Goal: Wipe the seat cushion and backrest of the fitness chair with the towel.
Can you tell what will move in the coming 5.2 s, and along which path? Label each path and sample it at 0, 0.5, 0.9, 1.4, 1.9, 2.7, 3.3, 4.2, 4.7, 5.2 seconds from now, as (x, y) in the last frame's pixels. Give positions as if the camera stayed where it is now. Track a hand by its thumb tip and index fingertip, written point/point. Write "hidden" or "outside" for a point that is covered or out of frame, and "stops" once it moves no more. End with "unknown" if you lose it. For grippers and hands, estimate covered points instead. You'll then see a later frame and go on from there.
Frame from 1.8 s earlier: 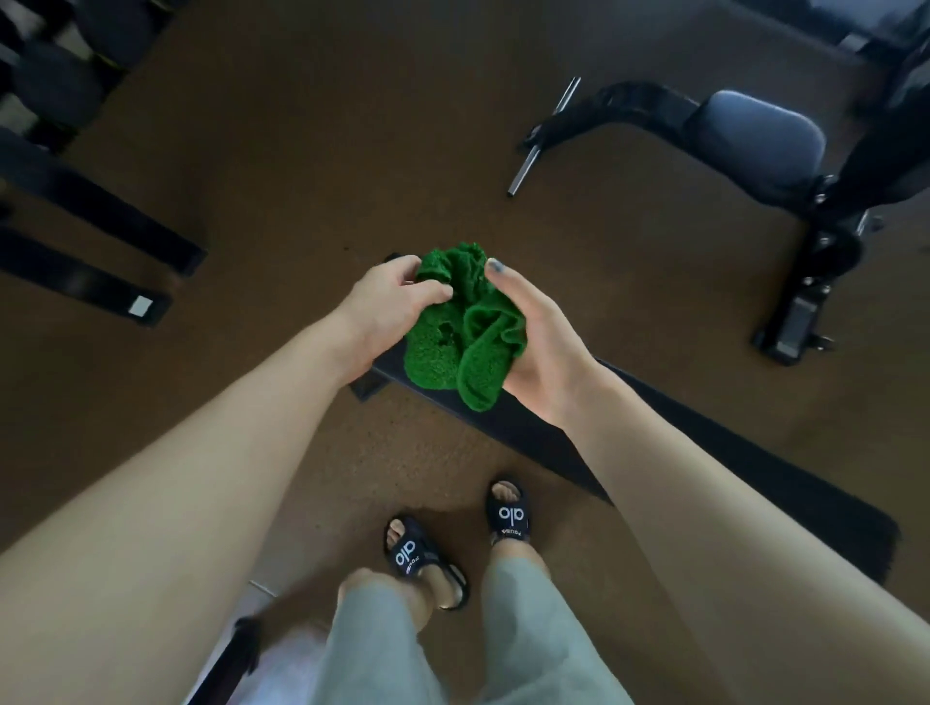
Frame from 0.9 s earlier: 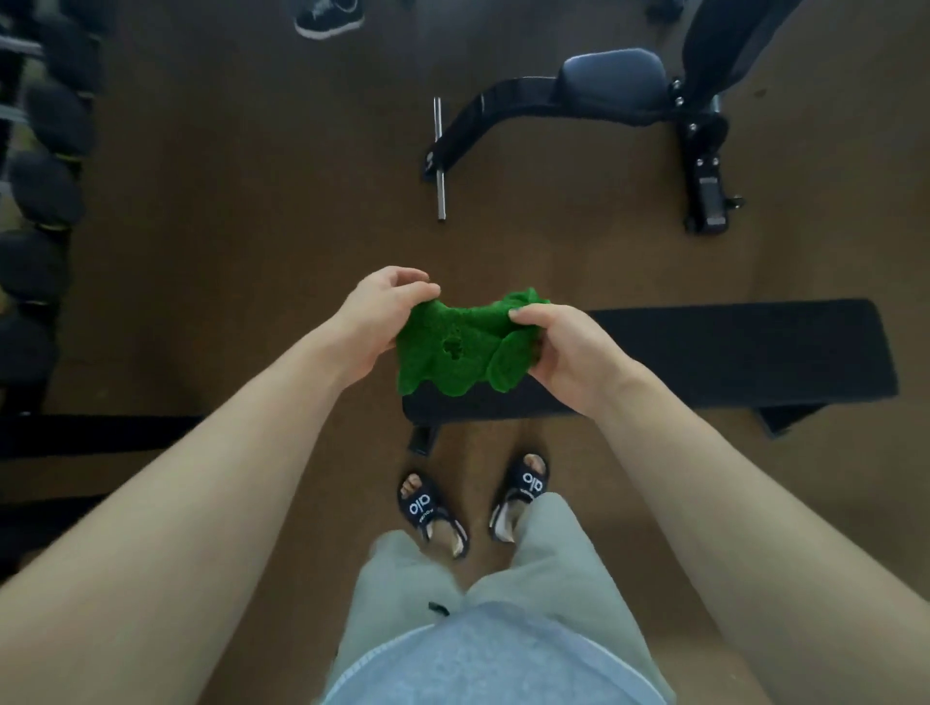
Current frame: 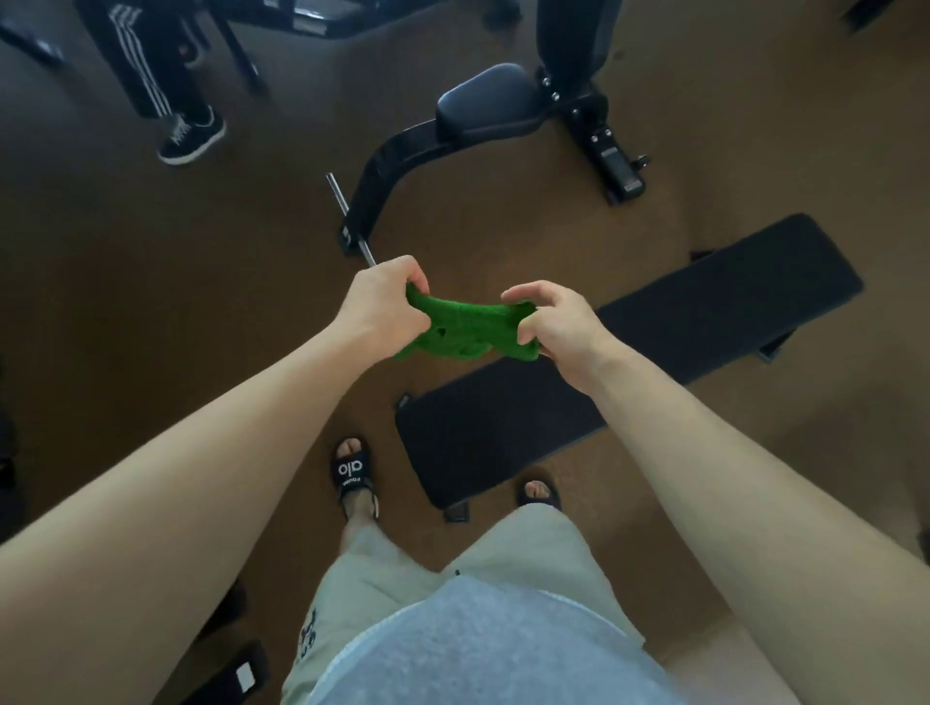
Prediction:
green towel: (469, 327) (343, 271) (330, 239) (341, 83) outside (491, 33) (480, 100) (499, 91) (511, 91) (508, 94)
left hand: (416, 317)/(426, 292) (316, 239)/(308, 228) (302, 195)/(288, 185) (316, 36)/(309, 32) outside (451, 51)/(456, 39) (504, 107)/(503, 88) (518, 99)/(522, 82) (534, 91)/(539, 76) (528, 107)/(536, 91)
right hand: (527, 344)/(502, 304) (387, 283)/(397, 283) (363, 250)/(390, 259) (363, 119)/(375, 104) (393, 1)/outside (508, 67)/(506, 55) (526, 103)/(539, 96) (536, 94)/(539, 93) (549, 97)/(544, 95) (550, 99)/(540, 98)

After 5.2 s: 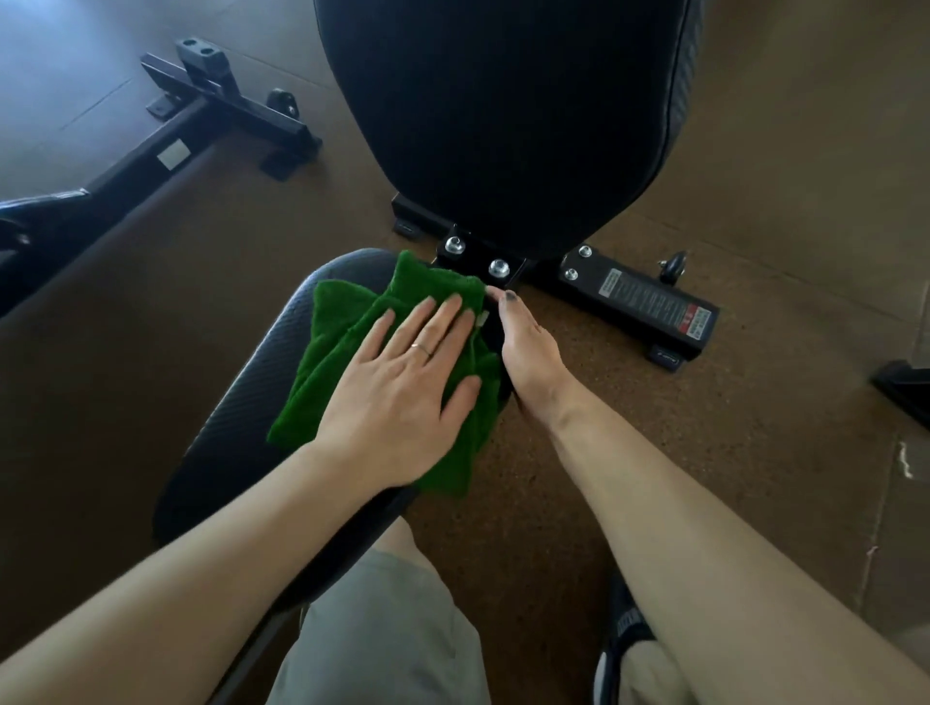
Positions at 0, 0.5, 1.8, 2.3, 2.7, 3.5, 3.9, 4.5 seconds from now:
green towel: (388, 360) (408, 368) (335, 331) (348, 319) (303, 409) (262, 430) (264, 456) (274, 451)
left hand: (478, 372)/(465, 302) (497, 418)/(488, 337) (402, 311)/(378, 260) (403, 288)/(384, 241) (382, 413)/(364, 342) (291, 383)/(256, 335) (246, 406)/(218, 388) (369, 458)/(343, 381)
right hand: (507, 296)/(473, 298) (542, 294)/(482, 302) (469, 292)/(488, 287) (476, 291)/(486, 298) (476, 289)/(488, 292) (479, 287)/(491, 297) (483, 293)/(497, 292) (487, 292)/(493, 293)

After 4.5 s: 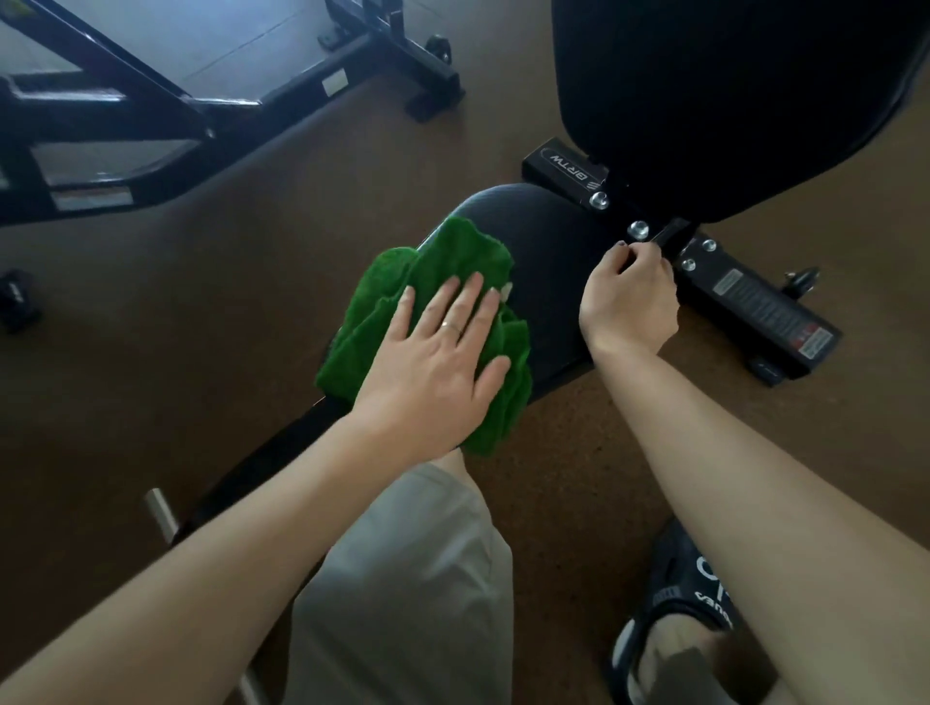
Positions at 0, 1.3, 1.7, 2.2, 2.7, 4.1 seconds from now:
green towel: (426, 329) (428, 352) (395, 368) (381, 336) (437, 334) (525, 314)
left hand: (505, 353)/(490, 288) (502, 412)/(514, 339) (436, 411)/(441, 350) (349, 294)/(366, 325) (517, 338)/(500, 289) (581, 386)/(604, 327)
right hand: (632, 243)/(631, 249) (626, 243)/(632, 242) (632, 248)/(631, 245) (633, 249)/(628, 250) (632, 249)/(626, 248) (775, 176)/(802, 151)

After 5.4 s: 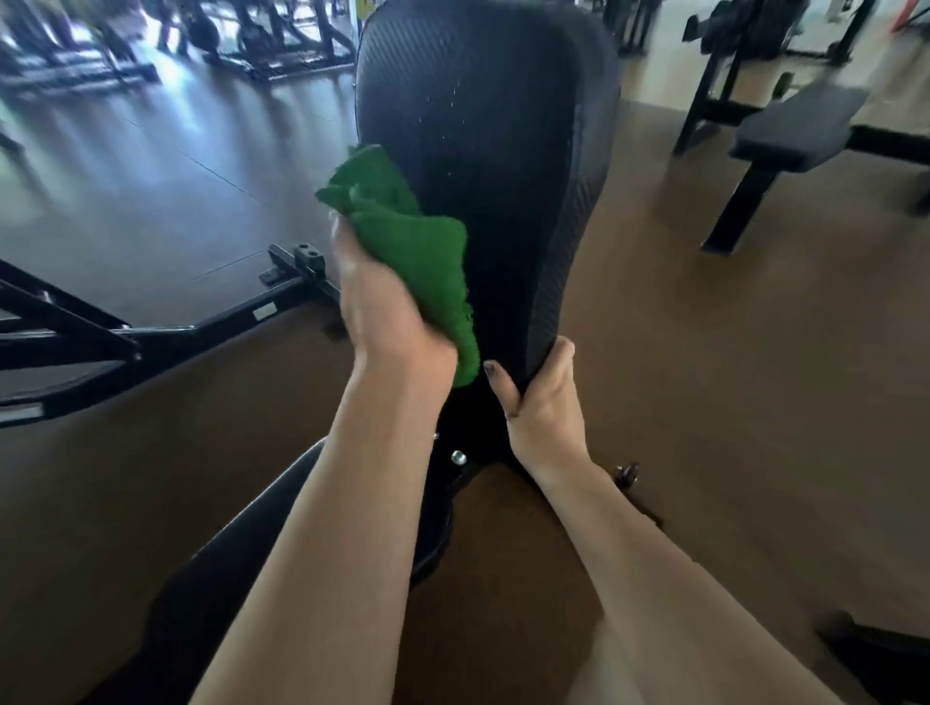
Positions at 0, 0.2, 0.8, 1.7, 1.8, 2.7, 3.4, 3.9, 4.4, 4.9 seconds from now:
green towel: (411, 254) (482, 215) (462, 215) (451, 111) (416, 90) (448, 137) (445, 154) (427, 185) (411, 185) (390, 188)
left hand: (359, 208)/(417, 206) (493, 169)/(456, 127) (473, 184)/(429, 140) (476, 39)/outside (416, 6)/outside (484, 81)/(413, 42) (472, 124)/(416, 71) (461, 143)/(403, 105) (412, 141)/(364, 115) (364, 138)/(337, 120)
right hand: (492, 363)/(530, 357) (498, 373)/(529, 354) (506, 365)/(532, 351) (631, 115)/(565, 137) (630, 120)/(565, 143) (619, 151)/(585, 174) stops

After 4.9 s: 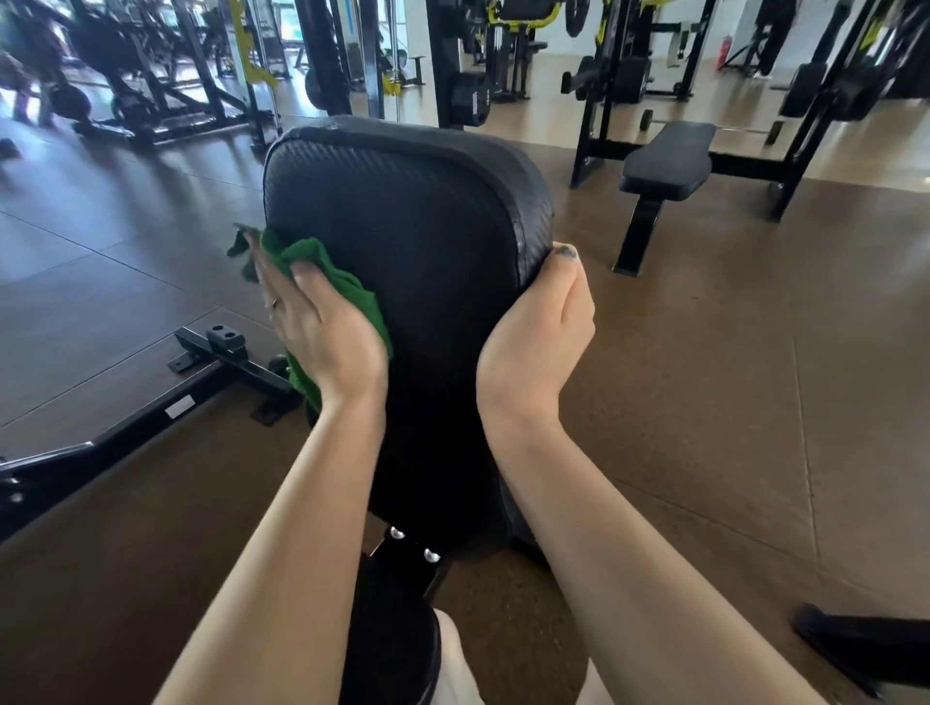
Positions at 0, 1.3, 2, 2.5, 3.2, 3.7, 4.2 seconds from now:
green towel: (320, 302) (292, 201) (292, 297) (367, 258) (335, 341) (324, 389) (377, 482)
left hand: (285, 262)/(247, 236) (285, 149)/(301, 127) (308, 273)/(272, 222) (401, 257)/(370, 193) (359, 320)/(312, 271) (291, 375)/(301, 361) (326, 459)/(332, 469)

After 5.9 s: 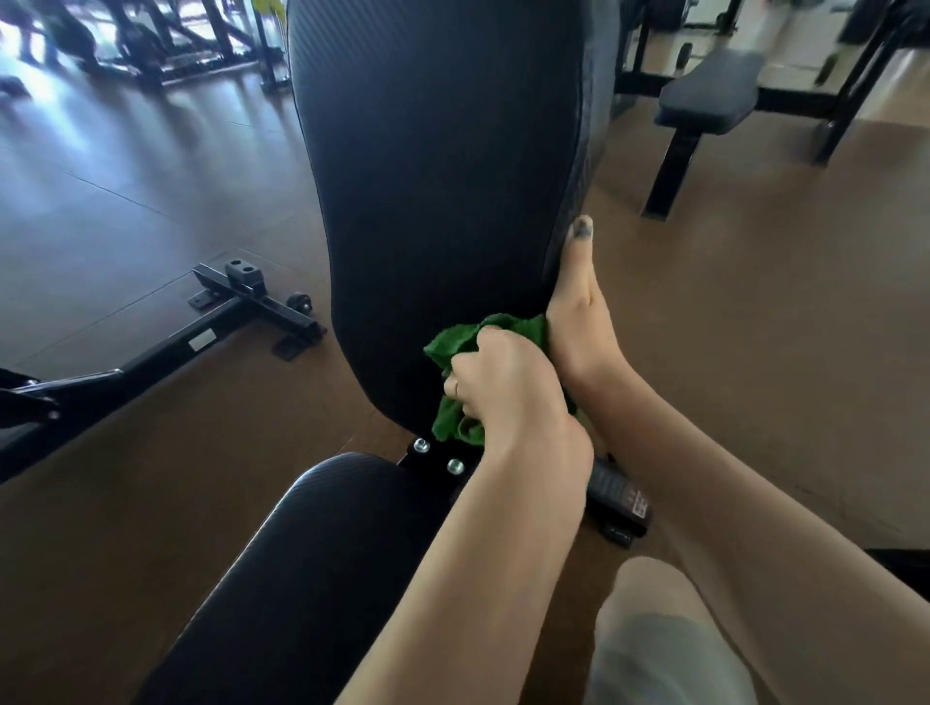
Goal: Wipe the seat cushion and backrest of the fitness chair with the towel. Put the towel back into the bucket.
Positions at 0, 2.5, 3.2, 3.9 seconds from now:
green towel: (477, 360) outside hidden hidden
left hand: (486, 340)/(490, 345) outside unknown
right hand: (575, 220)/(544, 221) outside unknown

